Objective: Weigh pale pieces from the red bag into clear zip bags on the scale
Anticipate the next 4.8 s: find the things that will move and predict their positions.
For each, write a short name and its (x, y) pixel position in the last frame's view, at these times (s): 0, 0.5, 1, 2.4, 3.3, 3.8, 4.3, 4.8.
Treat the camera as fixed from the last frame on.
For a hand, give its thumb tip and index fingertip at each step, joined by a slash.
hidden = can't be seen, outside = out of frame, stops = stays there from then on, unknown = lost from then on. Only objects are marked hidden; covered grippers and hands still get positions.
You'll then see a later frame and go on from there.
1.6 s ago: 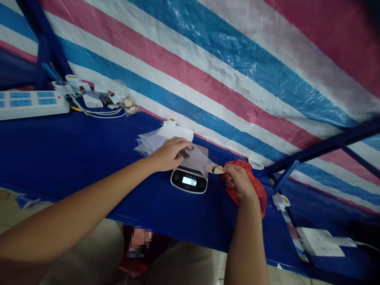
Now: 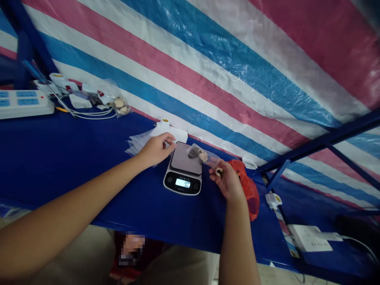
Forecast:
clear zip bag with pale pieces: (201, 156) (190, 161) (189, 161) (191, 159) (191, 159) (195, 162) stops
pale dried slice: (219, 171) (210, 176) (216, 167) (196, 165) (196, 165) (196, 165) (211, 166) (229, 167)
left hand: (176, 145)/(174, 142) (175, 155)/(187, 154) (174, 146)/(177, 146) (172, 143)/(172, 144) (172, 143)/(173, 144) (186, 162)/(196, 156) (191, 170)/(198, 163) (191, 165)/(197, 160)
right hand: (219, 160)/(212, 159) (204, 170)/(202, 169) (216, 167)/(214, 162) (212, 162)/(214, 164) (217, 160)/(213, 166) (215, 159)/(209, 165) (211, 158)/(202, 161) (240, 159)/(237, 166)

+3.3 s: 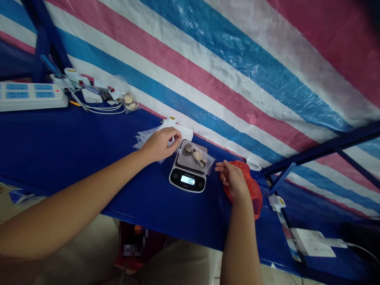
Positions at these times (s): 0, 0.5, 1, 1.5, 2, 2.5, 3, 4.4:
red plastic bag: (248, 188) (248, 188) (248, 188) (248, 188) (252, 182) (247, 179) (246, 181) (240, 180)
pale dried slice: (202, 163) (202, 163) (217, 165) (235, 166) (247, 207) hidden hidden hidden
left hand: (180, 140)/(180, 142) (193, 160)/(202, 154) (196, 167)/(203, 161) (197, 162)/(203, 159) (236, 186)/(237, 184) (223, 191)/(232, 186) (225, 198)/(238, 188) (224, 191)/(228, 180)
right hand: (222, 159)/(218, 165) (221, 158)/(213, 164) (216, 157)/(208, 160) (246, 159)/(243, 166) (248, 194)/(246, 194) (241, 177)/(238, 179) (243, 187)/(243, 187) (242, 182)/(240, 182)

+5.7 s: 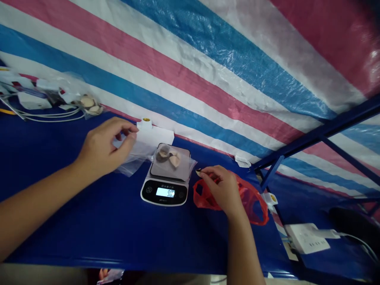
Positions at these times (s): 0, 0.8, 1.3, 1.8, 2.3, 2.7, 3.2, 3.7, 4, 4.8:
clear zip bag with pale pieces: (174, 161) (174, 161) (174, 161) (174, 161) (174, 161) (174, 161) (174, 161) (171, 161) (171, 156) (173, 148)
red plastic bag: (239, 198) (239, 198) (239, 198) (226, 193) (234, 184) (236, 181) (234, 191) stops
small dark-edged pale slice: (199, 172) (181, 170) (181, 170) (181, 170) (181, 170) (181, 170) (181, 170) hidden hidden hidden
left hand: (133, 136)/(137, 134) (120, 135)/(123, 134) (121, 137)/(124, 136) (120, 137)/(124, 137) (121, 137)/(124, 138) (119, 136)/(123, 136) (121, 139)/(109, 144) (108, 136)/(89, 149) (107, 137)/(90, 150) (108, 139)/(90, 150)
right hand: (201, 173)/(200, 173) (203, 168)/(203, 169) (201, 169)/(202, 175) (196, 189)/(192, 184) (229, 173)/(227, 169) (264, 177)/(263, 170) (197, 167)/(197, 177) (180, 151)/(184, 161) (173, 134)/(181, 149) (182, 130)/(187, 142)

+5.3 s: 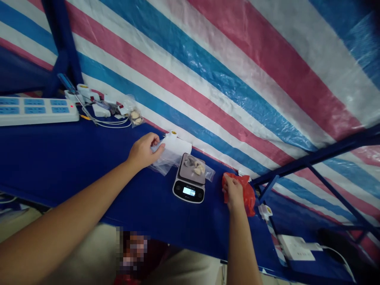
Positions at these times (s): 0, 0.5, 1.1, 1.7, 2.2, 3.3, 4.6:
clear zip bag with pale pieces: (199, 169) (199, 169) (199, 169) (202, 163) (198, 173) (199, 172) (192, 160)
left hand: (162, 145)/(157, 144) (162, 144)/(147, 150) (164, 145)/(150, 154) (163, 145)/(152, 157) (162, 144)/(152, 157) (165, 147)/(155, 161) (174, 158)/(162, 168)
right hand: (225, 172)/(231, 183) (228, 169)/(226, 179) (222, 169)/(220, 177) (213, 156)/(213, 164) (216, 167)/(216, 178) (222, 204)/(223, 204) (209, 151)/(210, 149)

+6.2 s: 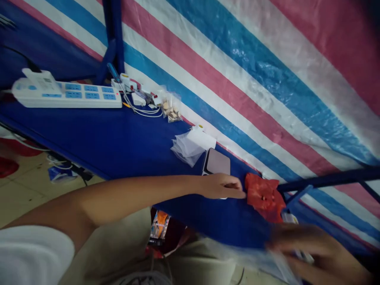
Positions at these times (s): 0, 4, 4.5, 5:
empty clear zip bag: (252, 260) (229, 253) stops
left hand: (249, 201)/(241, 200) (271, 265)/(267, 248) (264, 268)/(267, 248) (269, 268)/(268, 257)

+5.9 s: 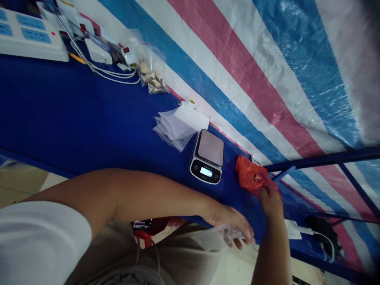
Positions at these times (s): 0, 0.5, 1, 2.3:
red plastic bag: (253, 176) (252, 176) (249, 170) (272, 186)
empty clear zip bag: (216, 237) (217, 237) (216, 237) (235, 191)
left hand: (249, 255)/(251, 239) (254, 251)/(252, 238) (257, 246)/(252, 237) (270, 182)/(263, 172)
right hand: (259, 186)/(257, 184) (253, 181)/(253, 175) (239, 168)/(245, 164) (269, 143)/(268, 128)

